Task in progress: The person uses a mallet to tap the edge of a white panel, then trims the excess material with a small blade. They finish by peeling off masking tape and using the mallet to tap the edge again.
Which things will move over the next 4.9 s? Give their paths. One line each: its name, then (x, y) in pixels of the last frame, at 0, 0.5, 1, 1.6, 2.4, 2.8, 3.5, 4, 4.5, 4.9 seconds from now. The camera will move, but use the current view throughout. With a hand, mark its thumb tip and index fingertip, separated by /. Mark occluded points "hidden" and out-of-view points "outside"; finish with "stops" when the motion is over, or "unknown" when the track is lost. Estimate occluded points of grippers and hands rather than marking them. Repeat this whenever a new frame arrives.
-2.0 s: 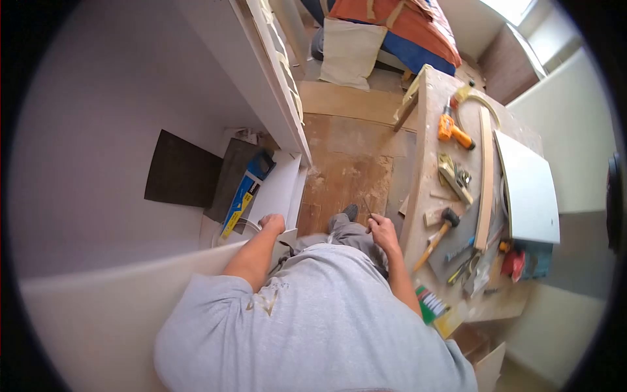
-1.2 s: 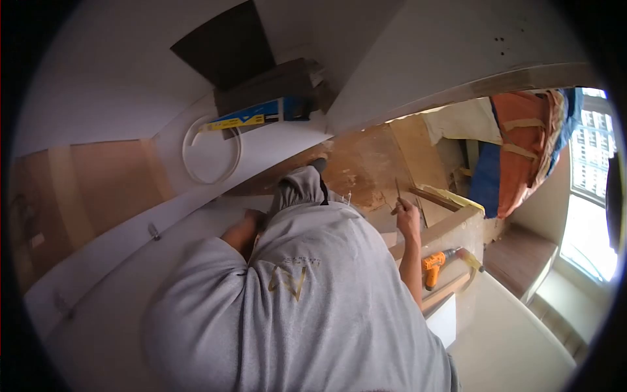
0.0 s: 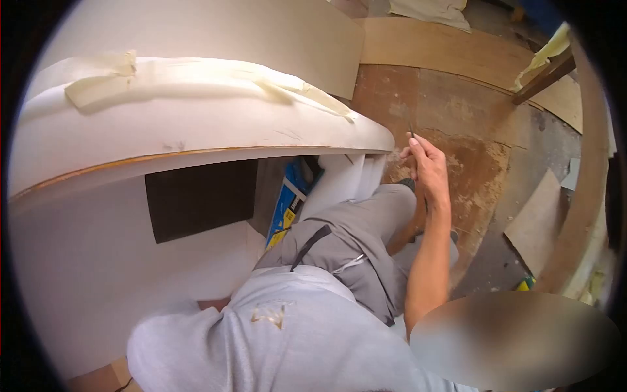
black rubber mallet with wooden handle: outside outside outside outside outside outside outside outside (332, 243) (279, 186)
thin dark metal blade: (411, 135) (339, 195) (279, 215) (288, 223) (295, 204) (304, 178) (299, 192) (295, 204) stops
left hand: (249, 291)/(247, 290) (306, 200)/(309, 197) (98, 300)/(99, 296) (131, 274)/(146, 268) (138, 292)/(143, 287) (127, 268)/(129, 267) (262, 149)/(232, 119) (152, 181)/(107, 179) (162, 189)/(157, 183) (162, 185)/(158, 176)
right hand: (412, 138)/(406, 132) (364, 188)/(370, 181) (324, 208)/(325, 193) (326, 211)/(325, 196) (303, 179)/(303, 174) (301, 167)/(299, 160) (496, 339)/(503, 342) (503, 387)/(506, 391) (336, 258)/(351, 234) (280, 216)/(295, 179)

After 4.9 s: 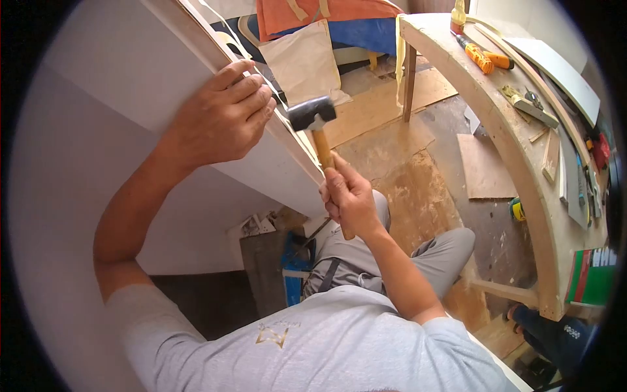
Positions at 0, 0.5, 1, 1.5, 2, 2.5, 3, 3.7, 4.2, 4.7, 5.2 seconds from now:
black rubber mallet with wooden handle: (320, 142) (365, 132) (322, 151) (367, 146) (327, 164) (361, 152) (338, 165) (333, 173) (333, 177) (431, 152) (321, 151)
left hand: (264, 109)/(267, 98) (265, 109)/(269, 97) (263, 108)/(267, 98) (265, 110)/(268, 99) (270, 115)/(270, 108) (272, 119)/(273, 108) (272, 119)/(275, 109) (272, 117)/(277, 106) (270, 120)/(275, 109) (246, 99)/(254, 87) (243, 99)/(251, 84)
right hand: (327, 171)/(323, 150) (353, 160)/(354, 140) (328, 180)/(330, 155) (352, 168)/(356, 147) (328, 190)/(330, 169) (350, 178)/(358, 160) (350, 181)/(354, 164) (340, 185)/(346, 166) (331, 200)/(332, 179) (429, 156)/(419, 141) (343, 166)/(343, 154)

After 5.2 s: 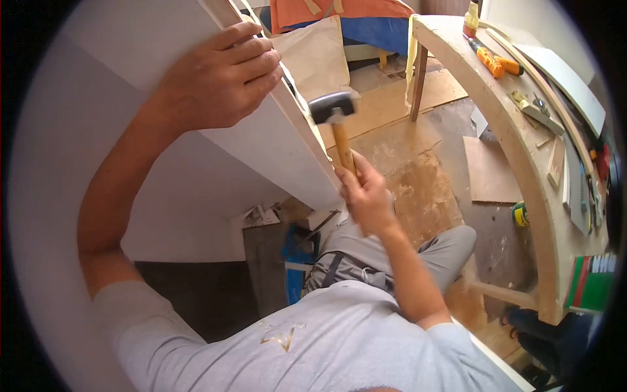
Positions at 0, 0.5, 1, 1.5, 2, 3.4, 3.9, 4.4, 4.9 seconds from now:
black rubber mallet with wooden handle: (340, 137) (370, 117) (334, 114) (334, 110) (363, 88) (300, 25) outside outside outside
left hand: (265, 81)/(274, 66) (244, 34)/(254, 18) (224, 8)/outside outside outside unknown
right hand: (358, 156)/(357, 145) (359, 147)/(358, 131) (334, 151)/(337, 133) (331, 142)/(331, 123) (343, 117)/(344, 99) (297, 64)/(294, 52) outside outside outside

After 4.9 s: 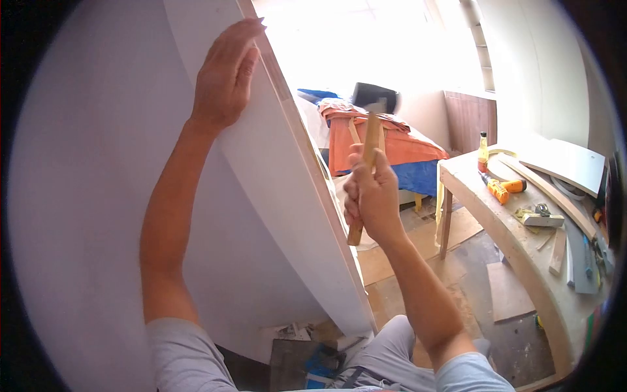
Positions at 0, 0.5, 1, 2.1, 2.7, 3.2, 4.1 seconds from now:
black rubber mallet with wooden handle: (371, 135) (486, 210) hidden (534, 270) stops
thin dark metal blade: (348, 347) hidden hidden (348, 347) (377, 345) (376, 335) (376, 319)
left hand: (259, 52)/(269, 30) (315, 166)/(329, 137) unknown
right hand: (350, 158)/(346, 156) (470, 221)/(478, 210) unknown

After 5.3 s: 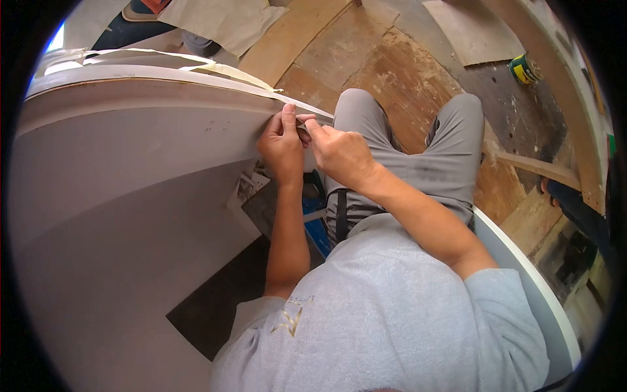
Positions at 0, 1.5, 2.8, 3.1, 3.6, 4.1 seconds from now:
left hand: (287, 102)/(303, 109) (288, 101)/(300, 105) (290, 103)/(303, 106) (295, 106)/(306, 109) (298, 110)/(307, 109) (285, 108)/(292, 96)

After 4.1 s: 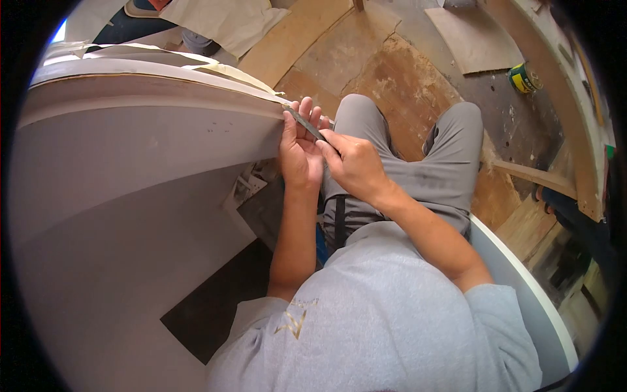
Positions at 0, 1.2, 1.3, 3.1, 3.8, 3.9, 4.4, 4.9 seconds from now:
thin dark metal blade: (310, 128) (312, 123) (311, 124) (449, 116) (495, 147) (498, 148) (510, 148) (499, 140)
left hand: (288, 112)/(295, 100) (280, 106)/(282, 100) (281, 107)/(283, 98) (434, 78)/(426, 62) (494, 18)/(510, 32) (526, 14)/(534, 25) (522, 37)/(540, 22) (465, 44)/(460, 39)
right hand: (320, 143)/(322, 134) (328, 143)/(327, 132) (326, 141)/(325, 129) (454, 132)/(448, 146) (504, 140)/(488, 130) (506, 142)/(491, 133) (515, 150)/(502, 142) (502, 139)/(491, 133)

